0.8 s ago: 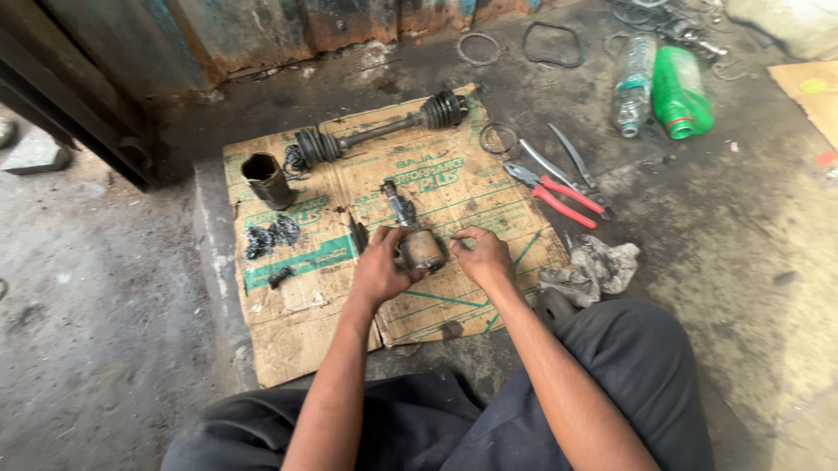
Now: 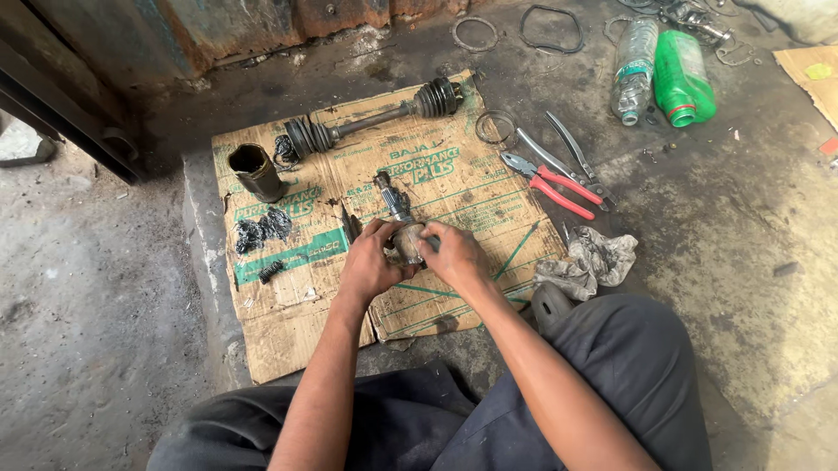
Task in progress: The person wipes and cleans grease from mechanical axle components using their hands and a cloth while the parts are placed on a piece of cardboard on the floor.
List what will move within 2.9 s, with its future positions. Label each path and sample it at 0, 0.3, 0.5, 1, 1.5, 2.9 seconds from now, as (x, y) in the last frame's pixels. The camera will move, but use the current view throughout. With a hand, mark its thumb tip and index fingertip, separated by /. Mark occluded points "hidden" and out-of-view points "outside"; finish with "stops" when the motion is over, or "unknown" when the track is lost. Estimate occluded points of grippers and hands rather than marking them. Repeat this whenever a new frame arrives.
right hand: (419, 246)/(426, 239) (424, 253)/(430, 252) (421, 250)/(429, 247) (423, 253)/(427, 246) (451, 248)/(460, 241) (420, 248)/(427, 247)

